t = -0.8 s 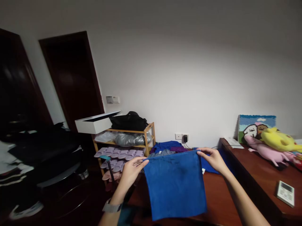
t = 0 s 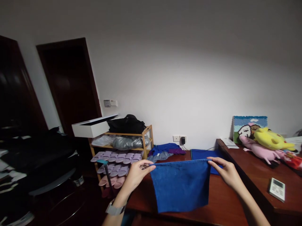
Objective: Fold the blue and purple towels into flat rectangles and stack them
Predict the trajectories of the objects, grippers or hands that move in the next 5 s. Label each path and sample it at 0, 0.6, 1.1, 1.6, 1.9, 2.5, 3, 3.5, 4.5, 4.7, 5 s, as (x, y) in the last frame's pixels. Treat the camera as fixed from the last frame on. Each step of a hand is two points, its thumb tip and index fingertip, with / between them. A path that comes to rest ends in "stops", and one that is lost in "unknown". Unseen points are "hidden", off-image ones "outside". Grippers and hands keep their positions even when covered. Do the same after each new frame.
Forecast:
light blue towel: (182, 185) (207, 189) (201, 190) (191, 180) (187, 190) (212, 181) (188, 185) (180, 191) (174, 192) stops
left hand: (155, 166)/(153, 164) (182, 198)/(179, 195) (174, 175)/(174, 175) (160, 164)/(160, 162) (160, 167)/(161, 169) (184, 193)/(191, 194) (170, 189)/(172, 189) (158, 202)/(159, 205) (152, 205)/(152, 210) stops
right hand: (210, 162)/(207, 159) (227, 162)/(226, 159) (220, 155)/(221, 153) (221, 172)/(222, 168) (226, 172)/(227, 168) (228, 171)/(226, 162) (182, 163)/(178, 157) (194, 203)/(194, 194) (191, 207)/(193, 197) (185, 195)/(188, 187) (185, 197)/(188, 189)

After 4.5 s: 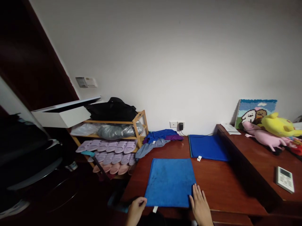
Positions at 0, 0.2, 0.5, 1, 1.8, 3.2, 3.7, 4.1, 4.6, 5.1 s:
left hand: (148, 199)/(148, 202) (148, 197)/(147, 201) (148, 198)/(147, 203) (175, 184)/(177, 178) (156, 184)/(153, 176) (160, 173)/(156, 166) (162, 171)/(158, 164) (181, 165)/(180, 159) (162, 163)/(159, 156) (164, 163)/(161, 156)
right hand: (189, 196)/(191, 185) (183, 185)/(186, 175) (182, 185)/(185, 176) (184, 186)/(186, 177) (183, 183)/(187, 174) (183, 167)/(186, 161) (182, 164)/(185, 158) stops

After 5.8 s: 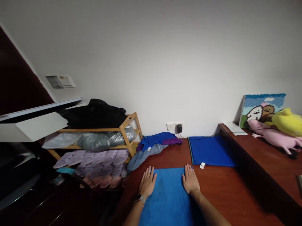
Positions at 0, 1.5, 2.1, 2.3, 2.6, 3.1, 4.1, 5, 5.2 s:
left hand: (156, 174)/(153, 166) (157, 180)/(152, 171) (160, 179)/(155, 170) (179, 186)/(176, 174) (169, 193)/(165, 181) (157, 194)/(152, 183) (161, 203)/(156, 189) (183, 201)/(178, 187) (164, 201)/(160, 187)
right hand: (183, 173)/(186, 165) (185, 175)/(189, 166) (183, 187)/(187, 176) (184, 187)/(186, 177) (184, 187)/(187, 177) (184, 197)/(188, 184) (184, 198)/(188, 185) (185, 205)/(188, 190) (185, 204)/(189, 190)

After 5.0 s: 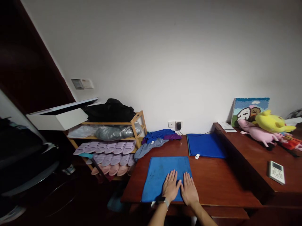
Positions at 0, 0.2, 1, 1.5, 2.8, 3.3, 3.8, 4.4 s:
stack of folded towels with royal blue top: (205, 146) (205, 146) (205, 146) (205, 146) (205, 146) (205, 146) (205, 145) (206, 159)
left hand: (179, 180)/(176, 171) (164, 181)/(161, 171) (177, 170)/(175, 162) (159, 169)/(153, 163) (159, 161)/(155, 156) (158, 162)/(154, 156) (158, 162)/(154, 156) (149, 163)/(148, 157)
right hand: (181, 183)/(184, 174) (181, 183)/(185, 174) (180, 171)/(183, 165) (180, 171)/(184, 164) (180, 162)/(183, 157) (185, 162)/(186, 156) (193, 154)/(194, 149) (190, 174)/(192, 165)

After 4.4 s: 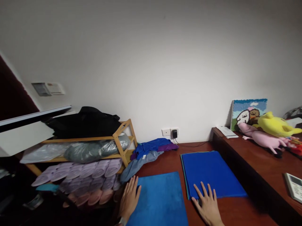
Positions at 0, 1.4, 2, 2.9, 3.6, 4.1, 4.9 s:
light blue towel: (158, 200) outside (220, 204) (214, 178) (215, 180) (209, 167) (205, 155)
stack of folded towels with royal blue top: (210, 175) (239, 222) (239, 222) hidden hidden hidden hidden
left hand: (140, 188)/(138, 179) outside (178, 175)/(177, 174) (194, 204)/(196, 204) (144, 203)/(144, 195) (137, 205)/(137, 194) (137, 205)/(137, 195)
right hand: (193, 198)/(194, 184) outside (260, 171)/(242, 168) (256, 208)/(244, 200) (205, 185)/(204, 175) (200, 171)/(201, 163) (200, 158)/(200, 154)

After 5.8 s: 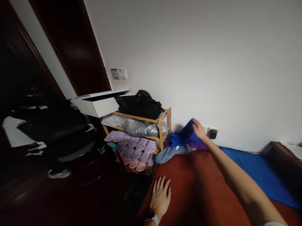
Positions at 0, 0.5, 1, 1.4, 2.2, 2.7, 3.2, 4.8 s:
long royal blue towel: (184, 136) (263, 166) hidden hidden hidden (230, 223) (226, 218) (226, 218)
left hand: (168, 189)/(170, 179) (179, 192)/(178, 181) (222, 206)/(200, 180) (176, 182)/(176, 171) outside (179, 173)/(178, 167) (169, 207)/(169, 191) (177, 174)/(175, 165)
right hand: (194, 124)/(191, 119) outside/(290, 82) unknown

